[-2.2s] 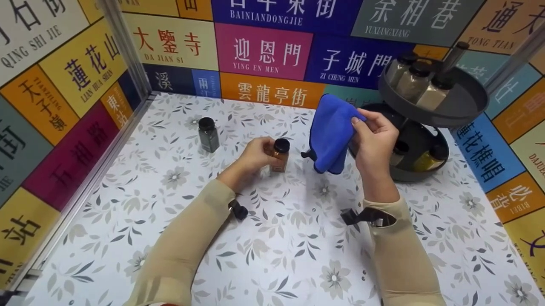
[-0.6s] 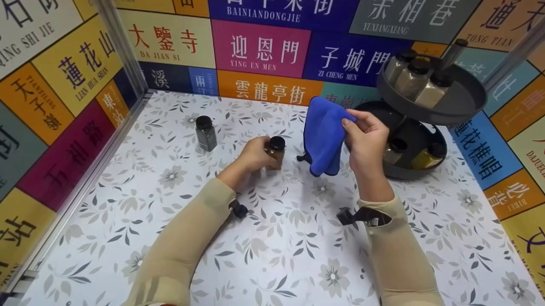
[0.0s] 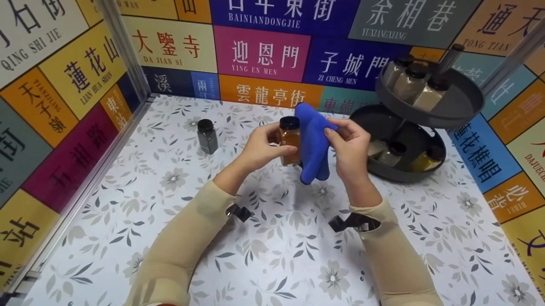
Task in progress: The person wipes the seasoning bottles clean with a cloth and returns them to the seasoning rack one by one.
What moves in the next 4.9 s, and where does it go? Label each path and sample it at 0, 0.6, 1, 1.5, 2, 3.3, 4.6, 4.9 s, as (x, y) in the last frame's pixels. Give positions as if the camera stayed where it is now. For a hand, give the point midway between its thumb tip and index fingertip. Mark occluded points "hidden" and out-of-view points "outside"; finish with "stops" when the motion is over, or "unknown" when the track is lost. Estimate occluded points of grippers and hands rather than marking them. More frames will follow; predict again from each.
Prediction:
orange-brown spice bottle with black cap: (290, 141) (286, 131) (282, 127) (296, 141) (280, 123) (284, 126) (288, 131) (299, 147)
blue cloth: (314, 143) (295, 165) (283, 173) (310, 146) (280, 172) (288, 173) (293, 171) (310, 164)
left hand: (299, 136) (295, 127) (291, 121) (304, 138) (290, 117) (293, 121) (298, 125) (307, 143)
right hand: (330, 121) (304, 136) (299, 141) (319, 130) (301, 141) (303, 140) (308, 137) (321, 129)

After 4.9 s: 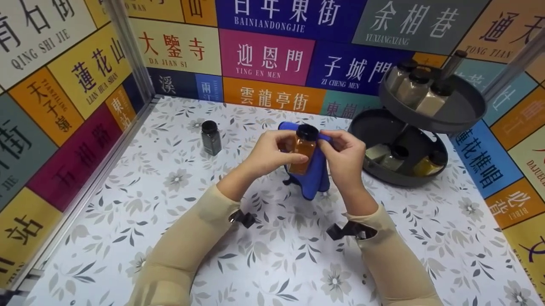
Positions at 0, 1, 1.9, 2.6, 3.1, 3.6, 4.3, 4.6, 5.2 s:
orange-brown spice bottle with black cap: (303, 150) (303, 150) (285, 124) (304, 146) (285, 125) (304, 145) (291, 130) (287, 124) (305, 144)
blue cloth: (313, 167) (314, 162) (288, 171) (316, 152) (292, 171) (312, 171) (296, 173) (286, 178) (318, 141)
left hand: (311, 146) (309, 148) (294, 118) (313, 140) (295, 118) (313, 139) (300, 124) (295, 118) (312, 136)
right hand: (325, 132) (322, 133) (307, 144) (326, 131) (309, 142) (323, 133) (310, 142) (305, 145) (334, 129)

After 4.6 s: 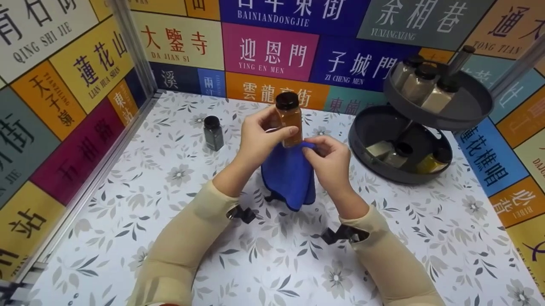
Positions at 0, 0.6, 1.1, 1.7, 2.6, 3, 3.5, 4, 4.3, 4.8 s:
orange-brown spice bottle with black cap: (290, 120) (308, 140) (301, 132) (303, 136) (309, 142) (296, 126) (298, 129) (298, 130) (289, 121) (277, 138)
blue cloth: (289, 174) (322, 137) (301, 169) (313, 116) (313, 113) (300, 158) (313, 134) (311, 137) (295, 156) (313, 140)
left hand: (299, 113) (316, 133) (310, 126) (312, 129) (318, 136) (304, 118) (307, 123) (306, 124) (296, 115) (283, 134)
right hand: (308, 141) (338, 125) (318, 134) (326, 131) (330, 128) (316, 136) (321, 135) (319, 135) (310, 139) (331, 127)

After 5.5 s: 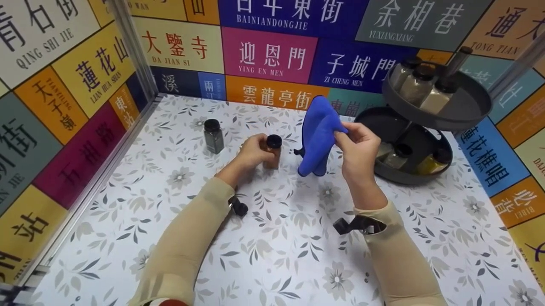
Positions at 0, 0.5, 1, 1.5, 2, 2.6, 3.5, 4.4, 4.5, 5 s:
orange-brown spice bottle with black cap: (272, 152) (274, 153) (270, 152) (278, 146) (302, 143) (294, 134) (289, 126) (293, 132) (290, 129) (296, 132)
blue cloth: (318, 137) (318, 138) (315, 140) (313, 142) (317, 139) (306, 148) (296, 166) (305, 154) (298, 161) (305, 165)
left hand: (277, 148) (285, 149) (279, 145) (284, 146) (311, 138) (304, 128) (298, 120) (302, 128) (299, 123) (306, 125)
right hand: (340, 124) (339, 124) (336, 126) (336, 125) (329, 127) (314, 135) (310, 140) (314, 136) (310, 138) (317, 135)

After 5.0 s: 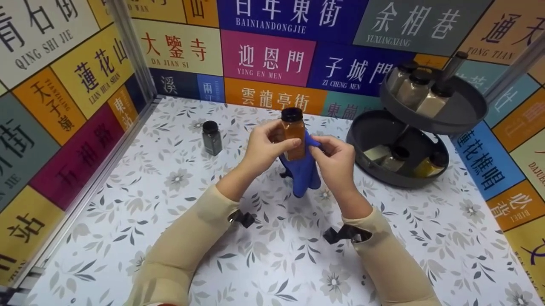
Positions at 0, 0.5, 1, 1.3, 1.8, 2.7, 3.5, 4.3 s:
orange-brown spice bottle with black cap: (294, 134) (307, 152) (290, 131) (287, 127) (307, 152) (294, 135) (283, 124) (287, 131)
blue cloth: (302, 167) (319, 147) (301, 156) (295, 166) (321, 151) (304, 167) (296, 161) (299, 171)
left hand: (303, 128) (314, 150) (300, 127) (298, 123) (314, 147) (303, 130) (294, 119) (298, 125)
right hand: (315, 137) (328, 130) (311, 139) (309, 141) (327, 130) (315, 138) (315, 135) (320, 136)

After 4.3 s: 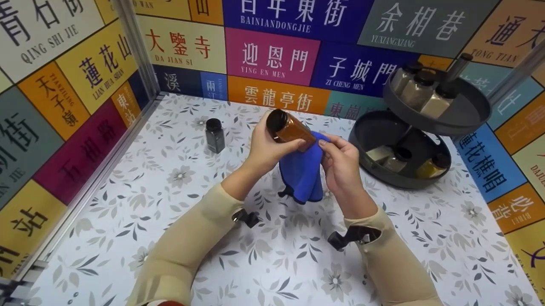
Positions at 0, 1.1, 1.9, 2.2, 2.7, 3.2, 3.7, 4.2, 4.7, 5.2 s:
orange-brown spice bottle with black cap: (291, 130) (294, 134) (294, 134) (293, 134) (293, 133) (289, 135) (295, 142) (312, 147) (350, 130) (363, 128)
blue cloth: (302, 169) (296, 169) (303, 165) (295, 169) (302, 172) (302, 179) (299, 189) stops
left hand: (302, 123) (305, 129) (306, 128) (303, 131) (304, 132) (301, 132) (306, 141) (320, 145) (358, 132) (371, 129)
right hand: (323, 135) (319, 138) (327, 133) (322, 137) (323, 135) (320, 138) (317, 155) (364, 143) (371, 148) (378, 155)

